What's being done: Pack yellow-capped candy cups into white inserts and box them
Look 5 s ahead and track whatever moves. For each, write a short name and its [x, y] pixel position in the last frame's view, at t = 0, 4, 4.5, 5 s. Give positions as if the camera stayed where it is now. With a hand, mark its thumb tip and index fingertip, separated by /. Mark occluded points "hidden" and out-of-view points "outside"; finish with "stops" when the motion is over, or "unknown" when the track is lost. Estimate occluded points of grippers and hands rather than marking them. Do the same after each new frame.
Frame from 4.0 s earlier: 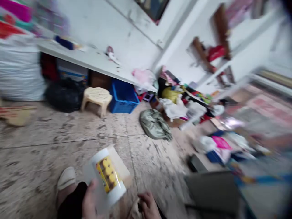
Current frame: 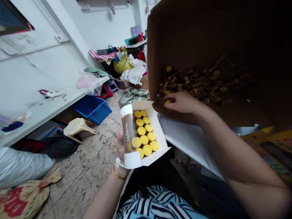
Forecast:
white and yellow windowed candy box: [142, 134] hidden hidden [142, 142]
right hand: [166, 107]/[164, 104] [136, 144]/[139, 113] [187, 102]/[184, 103] [169, 121]/[163, 117]

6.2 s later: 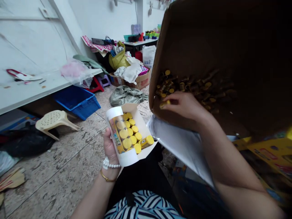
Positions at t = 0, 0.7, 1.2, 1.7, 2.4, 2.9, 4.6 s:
white and yellow windowed candy box: [129, 134] [133, 133] [137, 134] [140, 134] [140, 136] [144, 142] hidden
yellow-capped candy cup: [147, 142] [148, 138] [153, 141] [155, 141] [156, 142] [160, 149] hidden
yellow-capped candy cup: [165, 104] [145, 131] [148, 133] [151, 133] [151, 134] [156, 140] hidden
yellow-capped candy cup: hidden [164, 96] [152, 116] [148, 125] [148, 127] [153, 132] hidden
yellow-capped candy cup: hidden hidden hidden hidden [146, 120] [151, 124] hidden
left hand: [109, 128]/[120, 119] [114, 126]/[122, 117] [116, 125]/[126, 116] [119, 124]/[131, 117] [120, 126]/[133, 119] [126, 130]/[139, 125] unknown
right hand: [164, 107]/[163, 104] [166, 101]/[165, 100] [153, 118]/[143, 111] [166, 104]/[164, 102] [148, 112]/[146, 107] [165, 105]/[168, 101] [176, 106]/[177, 102]

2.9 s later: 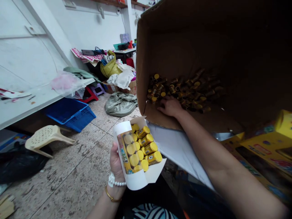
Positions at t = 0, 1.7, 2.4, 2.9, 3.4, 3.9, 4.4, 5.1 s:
white and yellow windowed candy box: [138, 153] hidden hidden hidden [116, 144] [134, 143] [130, 140] [127, 143]
yellow-capped candy cup: [150, 148] hidden hidden hidden [132, 136] [147, 137] hidden hidden
yellow-capped candy cup: [146, 140] hidden hidden hidden [127, 129] [142, 131] [139, 127] [137, 128]
yellow-capped candy cup: [143, 132] hidden hidden hidden [121, 124] [137, 124] [134, 120] [132, 121]
yellow-capped candy cup: hidden hidden hidden hidden [116, 117] [133, 118] [130, 113] [127, 115]
yellow-capped candy cup: hidden [178, 114] [136, 134] hidden hidden hidden hidden hidden
yellow-capped candy cup: hidden hidden hidden [159, 110] [133, 148] [150, 148] [150, 148] [145, 148]
yellow-capped candy cup: hidden hidden hidden hidden hidden [170, 109] [146, 138] [139, 139]
right hand: [158, 108]/[161, 104] [169, 108]/[169, 105] [142, 135]/[136, 124] [159, 118]/[155, 114] [144, 131]/[142, 123] [170, 113]/[167, 108] [149, 139]/[153, 132] [181, 102]/[182, 101]

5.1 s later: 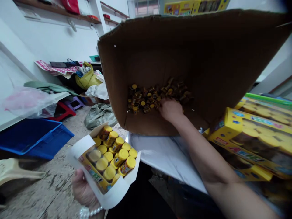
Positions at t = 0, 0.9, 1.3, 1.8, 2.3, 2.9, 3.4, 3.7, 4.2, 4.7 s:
white and yellow windowed candy box: [106, 165] [118, 168] [114, 170] [119, 166] [124, 171] [122, 170] [120, 168] [125, 172] [126, 168] [126, 160]
yellow-capped candy cup: [117, 145] [126, 147] hidden hidden hidden hidden hidden hidden hidden hidden
yellow-capped candy cup: [111, 139] [120, 140] hidden hidden hidden hidden hidden hidden hidden hidden
yellow-capped candy cup: [105, 133] [114, 134] hidden hidden hidden hidden hidden hidden hidden hidden
yellow-capped candy cup: [128, 165] [137, 171] [135, 171] [138, 169] [142, 175] [140, 174] [138, 172] [143, 175] [143, 175] [146, 164]
yellow-capped candy cup: [120, 158] [130, 161] [128, 162] [131, 159] [136, 164] [134, 164] [132, 162] [137, 165] [138, 165] [140, 154]
yellow-capped candy cup: hidden [136, 130] [121, 153] [125, 151] [131, 155] [128, 155] [126, 153] [132, 156] [133, 154] [134, 144]
yellow-capped candy cup: hidden hidden hidden hidden [127, 144] [124, 146] [120, 145] [123, 145] [128, 146] [128, 135]
yellow-capped candy cup: hidden hidden hidden hidden [164, 117] [147, 115] [117, 137] [119, 141] [124, 138] [127, 129]
left hand: [78, 170]/[75, 158] [90, 169]/[93, 157] [90, 171]/[90, 161] [94, 164]/[101, 153] [99, 165]/[107, 151] [99, 165]/[108, 155] [98, 165]/[99, 156] [100, 166]/[106, 155] [103, 163]/[114, 152] [101, 153]/[111, 143]
right hand: [158, 111]/[160, 109] [136, 132]/[133, 125] [137, 122]/[136, 119] [156, 118]/[152, 114] [125, 144]/[125, 139] [147, 121]/[144, 114] [119, 140]/[121, 129] [119, 147]/[120, 137] [147, 118]/[146, 109] [151, 116]/[149, 112]

